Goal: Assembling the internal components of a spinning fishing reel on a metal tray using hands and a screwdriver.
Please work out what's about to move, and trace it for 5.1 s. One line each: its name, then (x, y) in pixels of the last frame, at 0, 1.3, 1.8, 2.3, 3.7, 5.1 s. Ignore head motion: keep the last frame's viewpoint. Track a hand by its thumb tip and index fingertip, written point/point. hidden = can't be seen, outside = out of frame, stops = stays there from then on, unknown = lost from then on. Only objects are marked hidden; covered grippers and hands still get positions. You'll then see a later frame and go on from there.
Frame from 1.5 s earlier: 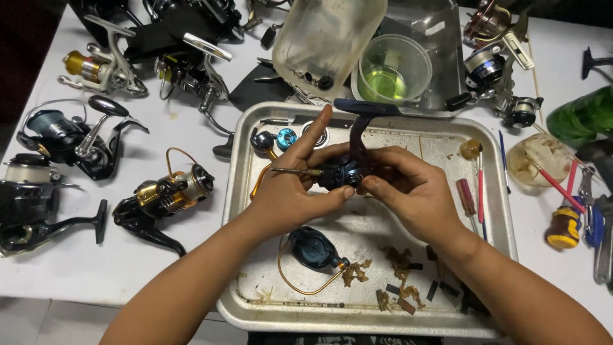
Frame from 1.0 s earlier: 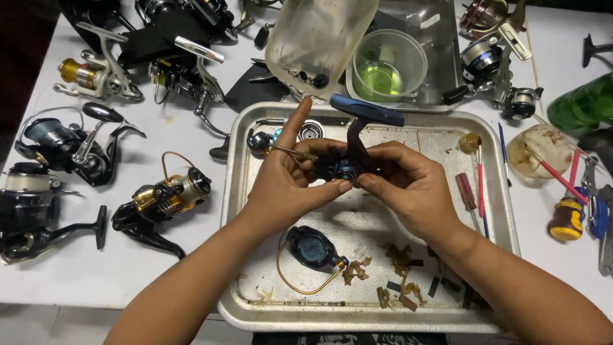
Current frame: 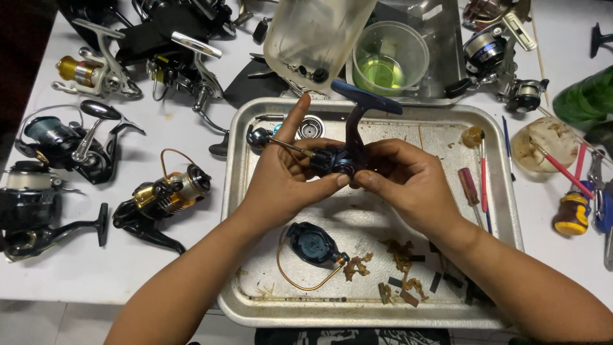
dark blue spinning reel body: (351, 151) (342, 148) (338, 144) (340, 146) (339, 174) (350, 157)
left hand: (344, 181)/(307, 96) (336, 167)/(301, 99) (332, 161)/(301, 106) (330, 154)/(302, 106) (332, 151)/(338, 137) (339, 171)/(325, 115)
right hand: (359, 179)/(361, 159) (350, 185)/(347, 149) (354, 181)/(346, 145) (355, 173)/(347, 148) (343, 183)/(344, 168) (349, 182)/(355, 146)

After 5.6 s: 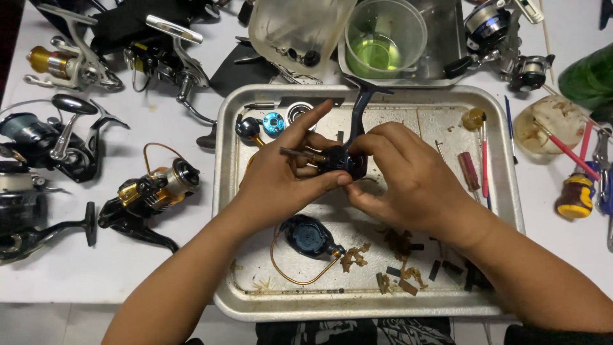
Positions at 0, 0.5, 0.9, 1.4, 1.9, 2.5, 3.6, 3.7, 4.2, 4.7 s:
dark blue spinning reel body: (349, 155) (344, 157) (341, 161) (341, 164) (342, 165) (321, 123) (350, 117) stops
screwdriver with translucent red handle: (473, 188) (473, 188) (473, 188) (473, 188) (473, 188) (473, 188) (473, 188) (473, 188) (473, 188) (544, 169)
left hand: (348, 179)/(330, 103) (347, 187)/(329, 104) (344, 188)/(333, 109) (343, 189)/(332, 108) (346, 188)/(334, 113) (312, 148)/(289, 85) (331, 126)/(330, 104) (330, 124)/(331, 104) (331, 127)/(335, 107) (334, 131)/(339, 109)
right hand: (346, 179)/(355, 146) (344, 181)/(356, 147) (348, 180)/(351, 152) (342, 181)/(343, 153) (350, 177)/(348, 157) (462, 187)/(456, 175) (513, 177)/(512, 169) (501, 194)/(501, 182) (486, 210)/(497, 192) (521, 202)/(516, 173)

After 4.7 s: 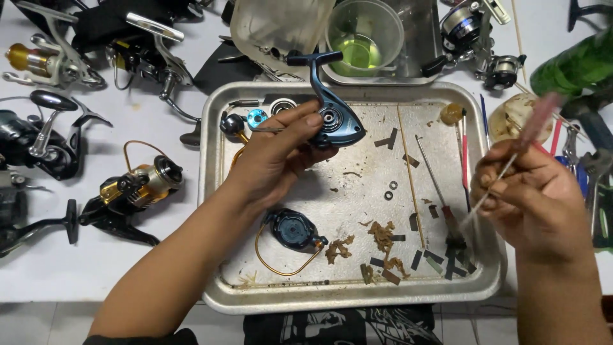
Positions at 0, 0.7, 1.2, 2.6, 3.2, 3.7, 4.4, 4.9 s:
dark blue spinning reel body: (333, 115) (337, 117) (336, 117) (341, 124) (344, 133) (345, 138) (348, 152) (347, 153)
screwdriver with translucent red handle: (512, 158) (454, 209) (438, 215) (426, 213) (434, 221) (442, 227) (529, 160) (486, 177)
left hand: (315, 124)/(321, 105) (319, 121)/(327, 105) (320, 123)/(325, 105) (325, 132)/(327, 109) (328, 145)/(329, 111) (325, 150)/(330, 119) (346, 181)/(350, 104) (348, 178)/(348, 107)
right hand: (493, 190)/(487, 162) (417, 188)/(432, 194) (406, 204)/(414, 201) (412, 214)/(405, 199) (422, 224)/(411, 212) (407, 219)/(411, 211) (511, 163)/(525, 140) (454, 172)/(464, 160)

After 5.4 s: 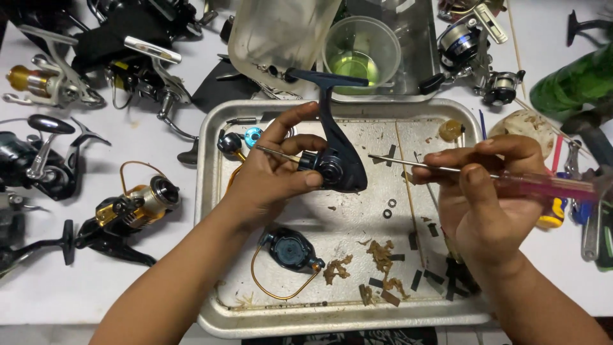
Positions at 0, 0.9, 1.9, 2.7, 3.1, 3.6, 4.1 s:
dark blue spinning reel body: (336, 161) (338, 160) (339, 165) (341, 161) (341, 155) (341, 151) (331, 132)
screwdriver with translucent red handle: (488, 175) (485, 182) (473, 184) (457, 163) (443, 154) (445, 148) (401, 219)
left hand: (318, 181)/(313, 109) (322, 183)/(309, 103) (321, 187)/(311, 107) (322, 185)/(322, 128) (320, 176)/(327, 136) (318, 166)/(330, 133) (312, 154)/(319, 118)
right hand: (472, 169)/(484, 148) (465, 176)/(475, 158) (458, 184)/(460, 176) (445, 161)/(446, 154) (437, 151)/(438, 141) (447, 142)/(440, 125) (395, 240)/(395, 216)

